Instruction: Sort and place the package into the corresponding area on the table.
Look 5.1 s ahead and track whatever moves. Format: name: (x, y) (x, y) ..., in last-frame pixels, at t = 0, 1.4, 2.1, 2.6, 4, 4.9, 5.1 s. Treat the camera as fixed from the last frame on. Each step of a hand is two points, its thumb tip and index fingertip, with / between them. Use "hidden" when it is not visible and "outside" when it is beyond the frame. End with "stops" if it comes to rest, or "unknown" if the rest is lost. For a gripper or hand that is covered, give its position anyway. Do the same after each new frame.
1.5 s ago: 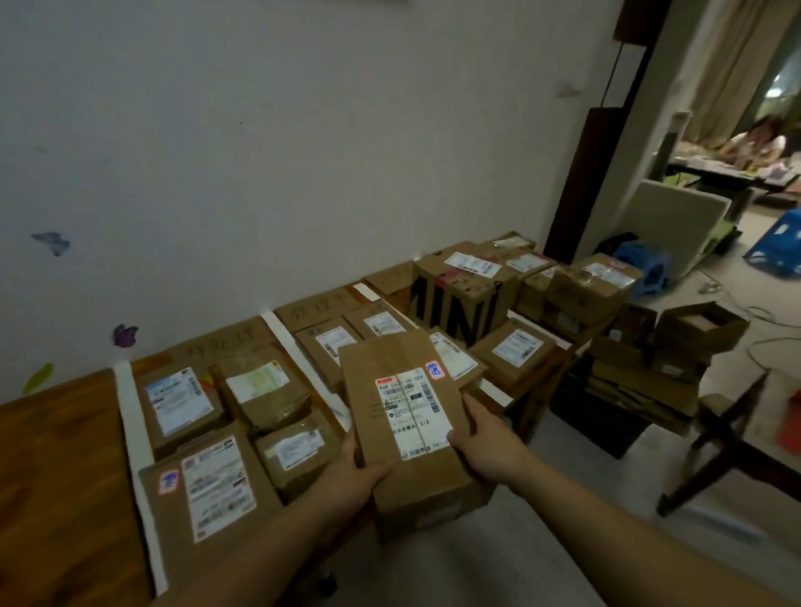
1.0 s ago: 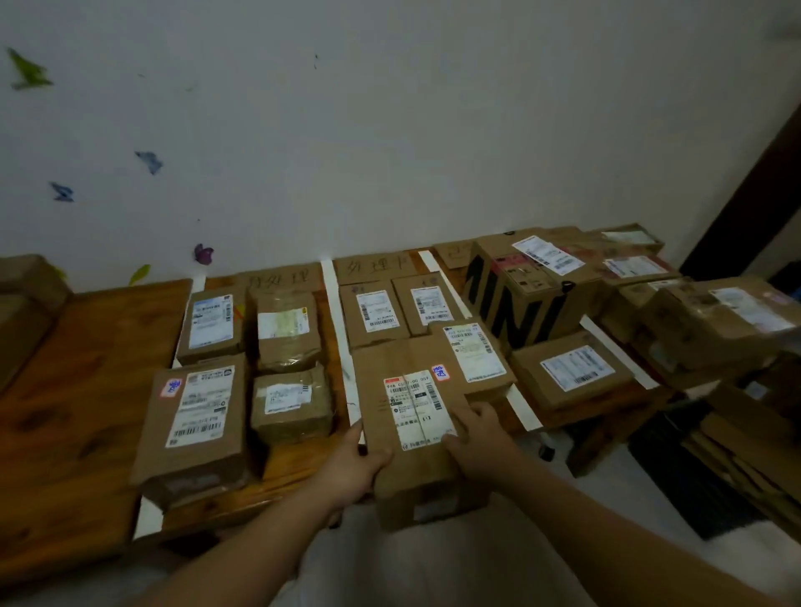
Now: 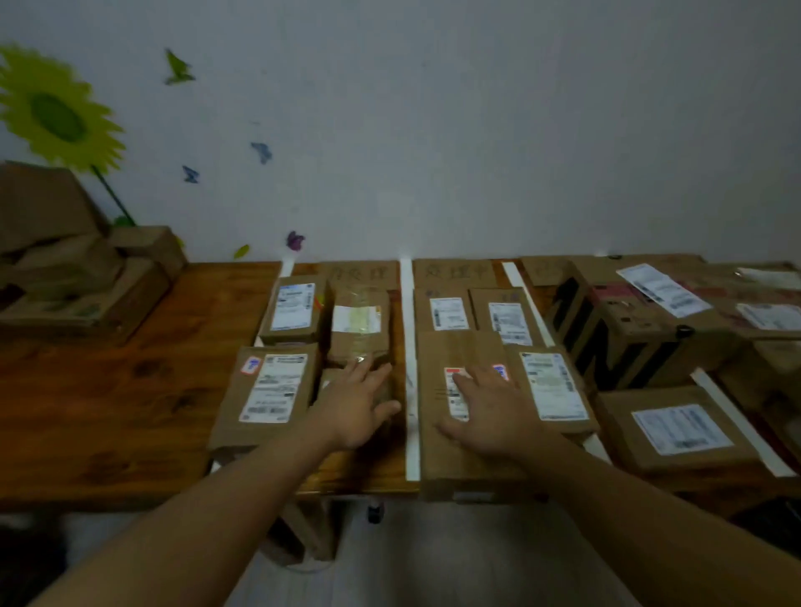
long cardboard box with white label and blue-lettered sticker: (468, 407) hidden hidden hidden (464, 388) stops
small taped cardboard box with torn white label: (69, 265) (69, 265) (65, 274) (28, 278) (145, 408) (365, 347) (436, 339)
left hand: (400, 395)/(388, 354) outside (15, 291)/(25, 277) outside (110, 374)/(123, 338) (346, 354)/(347, 302) (420, 347)/(410, 294)
right hand: (430, 414)/(452, 363) (51, 265)/(83, 255) (40, 283)/(63, 273) (14, 276)/(42, 256) (144, 407)/(166, 371) (386, 362)/(426, 335) (465, 353)/(494, 331)

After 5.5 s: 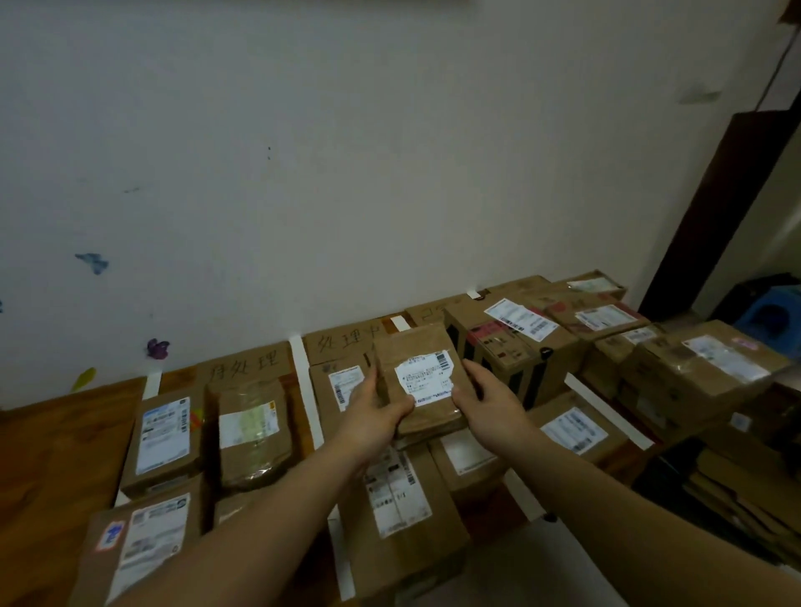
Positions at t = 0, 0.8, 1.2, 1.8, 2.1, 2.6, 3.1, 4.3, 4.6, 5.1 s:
small taped cardboard box with torn white label: (423, 380) (403, 353) (408, 355) (407, 365) (419, 367) stops
left hand: (422, 392)/(390, 352) (400, 357)/(377, 335) (405, 356)/(383, 333) (393, 368)/(372, 347) (267, 398)/(239, 371) outside outside outside outside outside
right hand: (454, 384)/(458, 354) (408, 354)/(412, 338) (426, 362)/(419, 338) (410, 359)/(409, 336) (318, 371)/(313, 348) outside outside outside outside outside

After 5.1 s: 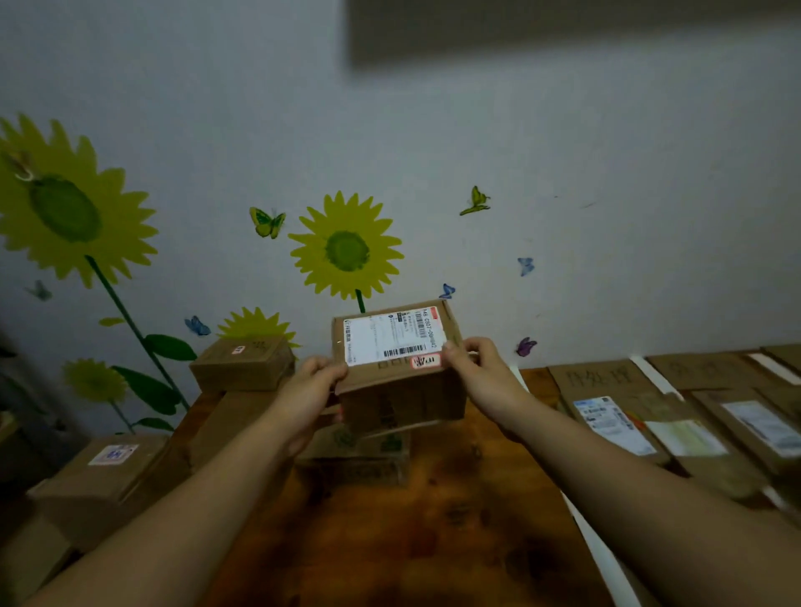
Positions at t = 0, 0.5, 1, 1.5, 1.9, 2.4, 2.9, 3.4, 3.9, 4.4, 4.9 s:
square cardboard box with black Chinese lettering: (398, 365) (358, 386) (476, 424) outside outside outside outside outside outside outside outside
left hand: (345, 363)/(349, 367) (287, 376)/(280, 366) (409, 447)/(406, 416) outside outside outside outside outside outside outside/(795, 372) outside/(768, 359)
right hand: (442, 340)/(451, 345) (418, 366)/(419, 352) (475, 468)/(499, 414) outside outside outside outside outside outside outside outside

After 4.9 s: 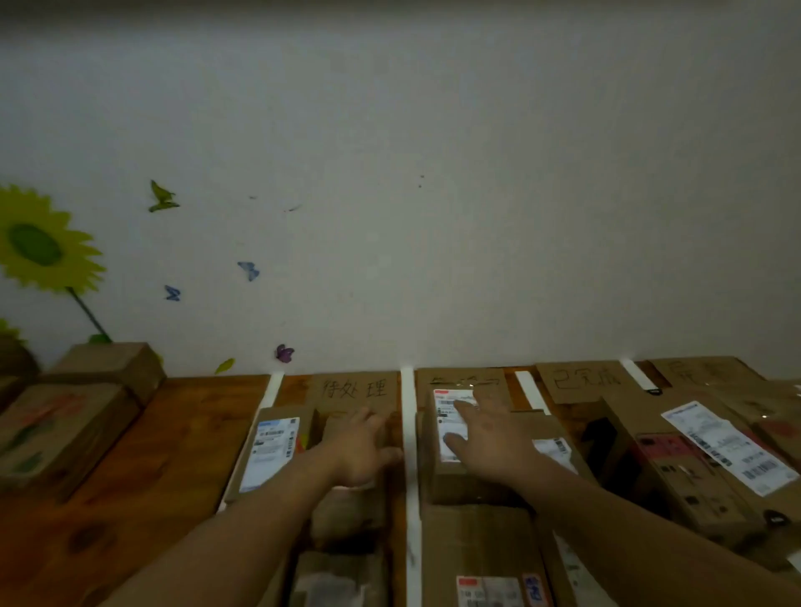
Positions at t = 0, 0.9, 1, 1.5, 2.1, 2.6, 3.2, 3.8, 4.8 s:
flat cardboard box with red and green print, marked 9817: (56, 438) (56, 438) (56, 438) (77, 436) (71, 422) (28, 460) outside outside outside
left hand: (402, 444)/(390, 396) outside outside outside outside outside outside outside outside
right hand: (441, 429)/(452, 392) outside/(4, 464) outside/(3, 452) (14, 465)/(79, 424) outside/(53, 419) outside outside outside unknown

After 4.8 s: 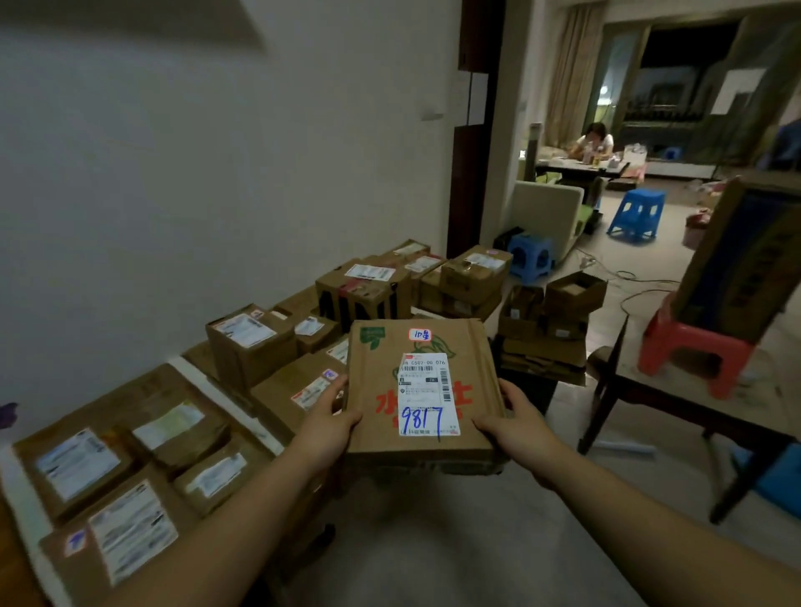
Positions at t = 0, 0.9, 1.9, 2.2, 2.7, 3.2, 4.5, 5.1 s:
flat cardboard box with red and green print, marked 9817: (423, 390) (427, 336) (431, 323) (430, 324) (432, 325) (438, 315) hidden hidden
left hand: (360, 401)/(345, 366) (399, 348)/(378, 339) (435, 339)/(406, 334) (433, 337)/(406, 332) (437, 338)/(407, 333) (411, 321)/(378, 309) unknown
right hand: (468, 413)/(489, 375) (464, 323)/(464, 308) (457, 314)/(446, 306) (453, 314)/(443, 306) (455, 312)/(444, 303) (433, 304)/(419, 293) outside unknown

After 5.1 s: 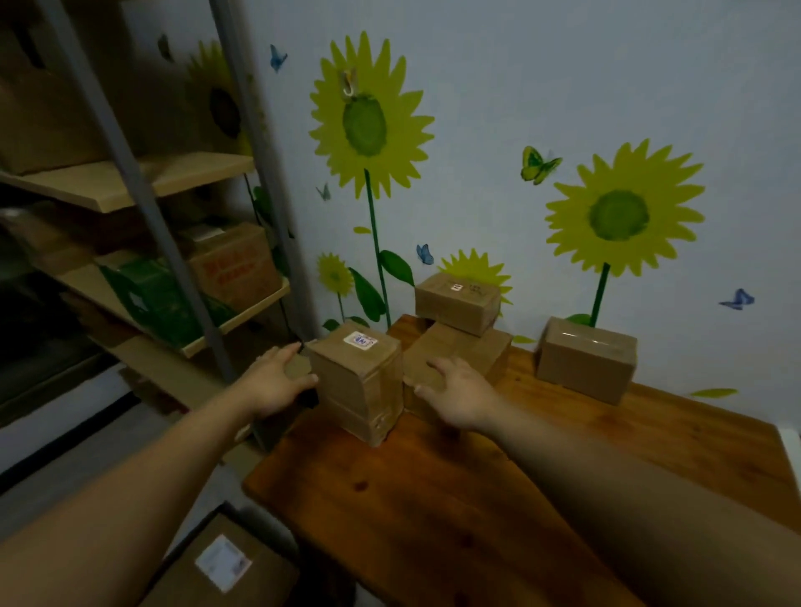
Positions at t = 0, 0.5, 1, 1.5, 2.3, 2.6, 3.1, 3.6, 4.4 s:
creased cardboard box with shipping label and red-bordered sticker on its end: (358, 379) (355, 372) (338, 398) (412, 502) (690, 486) outside outside hidden outside
left hand: (317, 373)/(299, 338) (338, 342)/(327, 331) (312, 388)/(304, 374) (368, 470)/(375, 461) (627, 578)/(612, 465) outside/(732, 546) unknown
right hand: (412, 383)/(427, 356) (371, 352)/(388, 349) (330, 387)/(355, 380) (445, 455)/(457, 475) outside outside unknown

